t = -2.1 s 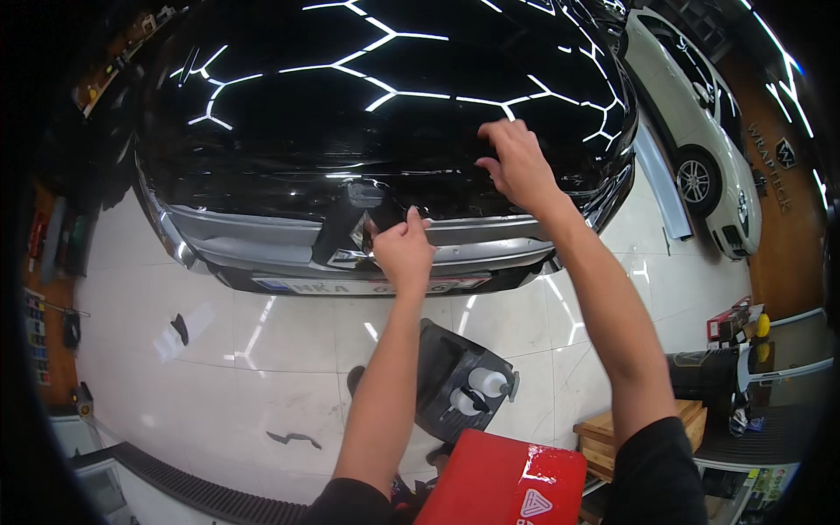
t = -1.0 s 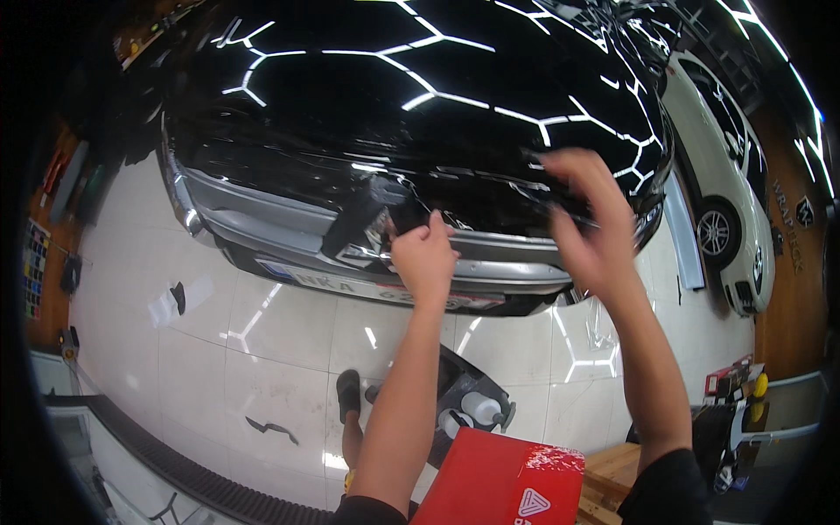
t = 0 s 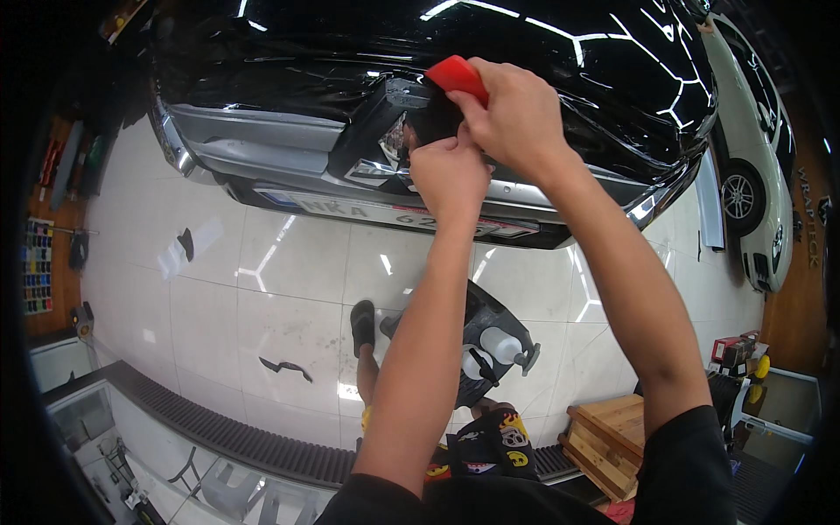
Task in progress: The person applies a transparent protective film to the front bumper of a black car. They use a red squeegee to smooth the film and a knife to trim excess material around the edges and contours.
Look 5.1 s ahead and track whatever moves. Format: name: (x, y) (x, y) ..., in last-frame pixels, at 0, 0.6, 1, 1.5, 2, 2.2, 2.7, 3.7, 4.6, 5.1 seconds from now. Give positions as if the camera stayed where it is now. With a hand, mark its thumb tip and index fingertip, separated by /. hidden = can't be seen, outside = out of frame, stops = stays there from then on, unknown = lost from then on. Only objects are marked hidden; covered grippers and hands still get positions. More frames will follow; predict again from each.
red squeegee: (459, 81) (496, 79) (487, 88) (568, 124) (577, 135) (464, 77) (479, 82) (477, 94) (690, 414) (694, 266)
transparent protective film sheet: (512, 121) (518, 127) (519, 127) (516, 120) (526, 118) (531, 125) (519, 124) (550, 119) (729, 184) (647, 137)
left hand: (472, 126)/(480, 151) (474, 124)/(480, 146) (459, 118)/(471, 144) (445, 118)/(450, 147) (450, 123)/(457, 155) (465, 124)/(473, 152) (473, 126)/(477, 157) (437, 118)/(444, 144) (512, 264)/(510, 286) (659, 299)/(653, 295)
right hand: (455, 96)/(467, 79) (494, 88)/(506, 81) (498, 109)/(504, 107) (569, 131)/(571, 128) (568, 133)/(573, 125) (471, 93)/(479, 84) (480, 93)/(487, 81) (483, 106)/(491, 100) (724, 411)/(737, 406) (618, 112)/(623, 92)

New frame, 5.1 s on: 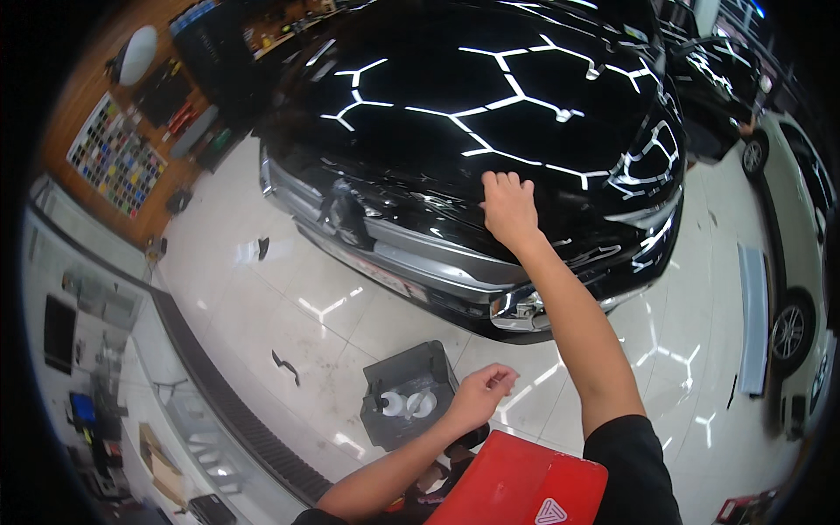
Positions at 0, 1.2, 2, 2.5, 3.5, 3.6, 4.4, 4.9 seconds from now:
red squeegee: (522, 488) (522, 488) (522, 488) (522, 488) (522, 488) (522, 488) (401, 213) (564, 285)
transparent protective film sheet: (430, 210) (382, 217) (400, 203) (396, 213) hidden hidden (395, 194) (411, 202)
left hand: (511, 379)/(514, 378) (470, 244)/(442, 232) (443, 209)/(447, 197) (447, 198)/(450, 184) unknown
right hand: (488, 206)/(489, 189) (471, 209)/(490, 205) (467, 211)/(488, 205) (443, 376)/(444, 332) (408, 484)/(416, 478) (374, 461)/(384, 456) (393, 226)/(395, 226) (489, 248)/(495, 252)

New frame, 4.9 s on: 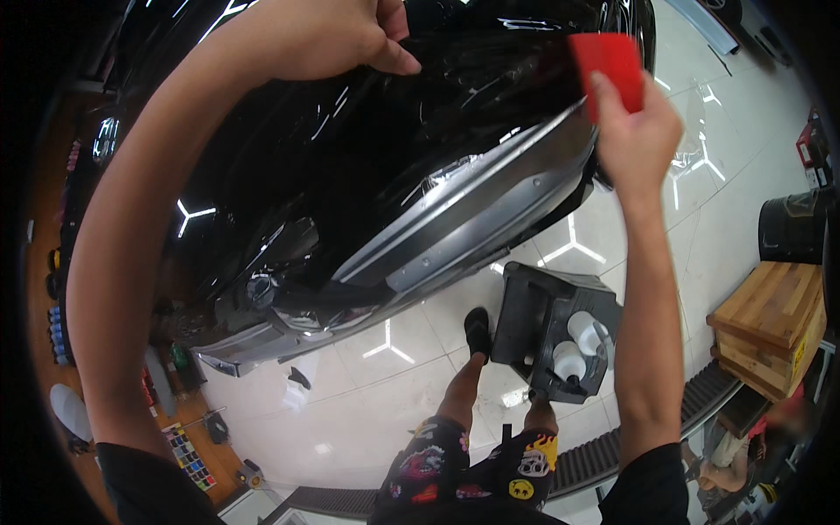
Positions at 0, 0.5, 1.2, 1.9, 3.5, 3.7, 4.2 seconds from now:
red squeegee: (609, 76) (471, 121) (524, 92) (409, 210) (398, 226) (410, 225) (466, 181)
transparent protective film sheet: (394, 138) (383, 146) (383, 147) (366, 152) (374, 164) (377, 159) (352, 174)
left hand: (408, 62)/(373, 50) (407, 62)/(382, 52) (414, 57)/(390, 49) (421, 52)/(408, 42) (437, 56)/(412, 55) (448, 60)/(434, 55) (408, 65)/(394, 54)
right hand: (554, 95)/(558, 95) (467, 170)/(471, 167) (514, 125)/(524, 127) (414, 222)/(384, 198) (358, 252)/(322, 227) (357, 242)/(322, 218) (396, 222)/(379, 197)

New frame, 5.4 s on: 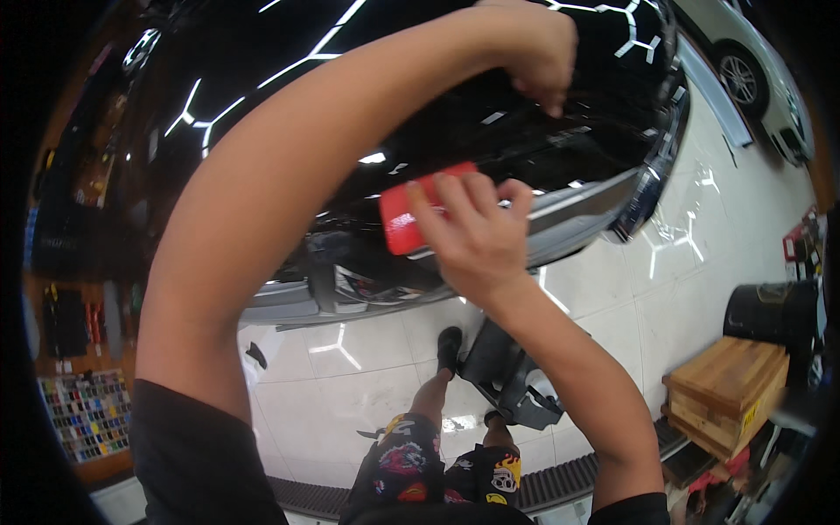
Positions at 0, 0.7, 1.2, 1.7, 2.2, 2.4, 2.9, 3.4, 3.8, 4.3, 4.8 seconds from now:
red squeegee: (428, 207) (520, 142) (625, 159) (437, 166) (392, 201) (388, 195) (365, 202) (466, 474) (485, 501) stops
transparent protective film sheet: (453, 151) (486, 164) (482, 164) (479, 156) (455, 162) (448, 155) (461, 153) (436, 207) (436, 207) (418, 206) (435, 210)
left hand: (538, 108)/(524, 84) (514, 102)/(499, 89) (520, 103)/(498, 85) (540, 99)/(519, 81) (551, 105)/(541, 90) (543, 101)/(536, 86) (551, 101)/(537, 82) (384, 213)/(372, 205) (382, 274)/(368, 252) (345, 320)/(343, 301) (369, 246)/(371, 224)
right hand: (430, 226)/(411, 193) (560, 174)/(563, 175) (600, 169)/(593, 178) (500, 177)/(501, 180) (421, 224)/(422, 209) (408, 218)/(409, 207) (383, 227)/(387, 219) (484, 456)/(460, 446) (470, 398)/(462, 389) (402, 245)/(400, 235) (409, 251)/(405, 233)

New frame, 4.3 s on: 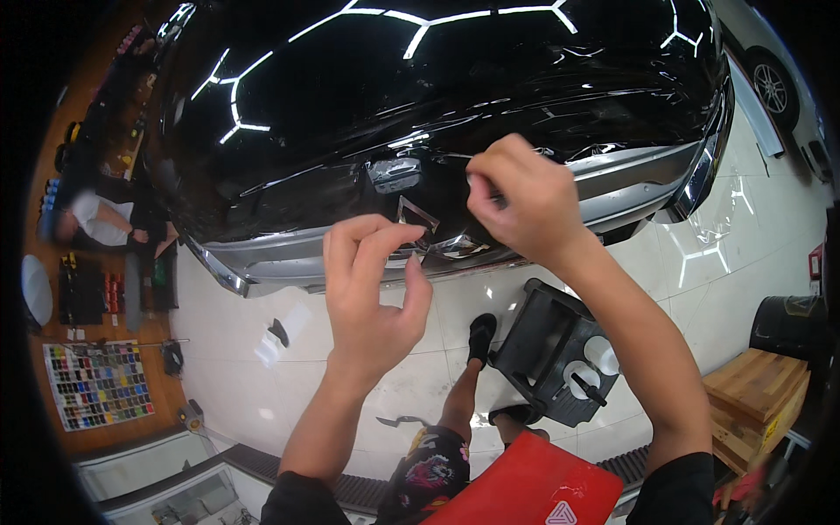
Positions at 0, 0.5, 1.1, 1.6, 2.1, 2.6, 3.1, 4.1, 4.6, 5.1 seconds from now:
red squeegee: (532, 490) (532, 490) (486, 465) (491, 170) (542, 396) (522, 507) (507, 460) stops
slim utility knife: hidden hidden hidden hidden hidden hidden hidden hidden (635, 416) (505, 214)
left hand: (406, 261)/(411, 232) (440, 180)/(449, 153) (444, 193)/(451, 175) (452, 205)/(457, 184) (444, 204)/(449, 184) (422, 200)/(433, 186) (397, 182)/(407, 161) (427, 189)/(443, 174) (404, 195)/(426, 173) (394, 196)/(417, 176)
right hand: (479, 183)/(478, 170) (492, 183)/(487, 166) (526, 427)/(513, 414) (491, 166)/(490, 155) (556, 363)/(533, 342) (593, 477)/(606, 458) (627, 414)/(624, 409) (566, 411)/(573, 409) (625, 423)/(625, 416) (514, 228)/(517, 209)

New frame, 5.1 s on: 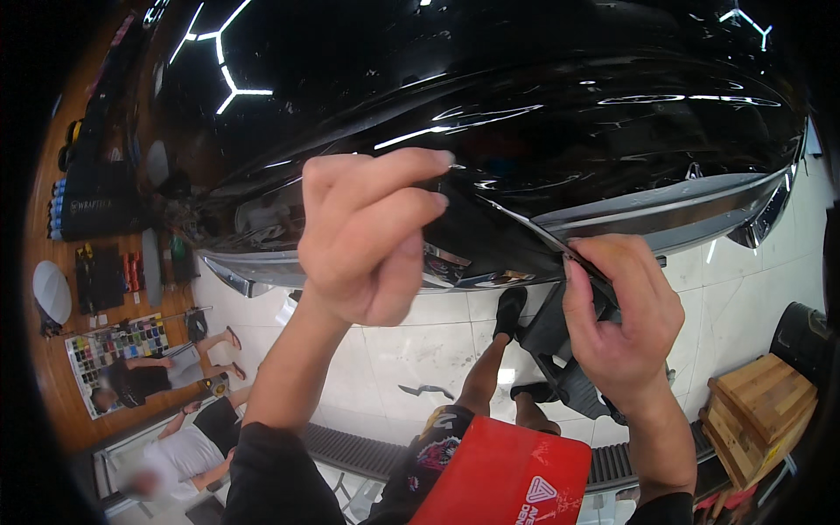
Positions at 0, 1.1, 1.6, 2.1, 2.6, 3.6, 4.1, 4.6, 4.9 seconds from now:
slim utility knife: (564, 249) (549, 239) (559, 250) (564, 278) (562, 292) (537, 194) (542, 203) (564, 211) (552, 204)
left hand: (403, 226)/(437, 203) (396, 221)/(421, 204) (400, 219)/(430, 202) (397, 216)/(428, 203) (433, 227)/(443, 200) (476, 228)/(482, 194) (483, 225)/(483, 204) (506, 225)/(510, 206) (455, 217)/(448, 209)
right hand: (574, 269)/(584, 249) (558, 262)/(565, 253) (566, 269)/(574, 258) (561, 301)/(575, 296) (564, 317)/(571, 305) (532, 199)/(542, 173) (544, 207)/(542, 185) (540, 206)/(544, 188) (538, 205)/(540, 192)

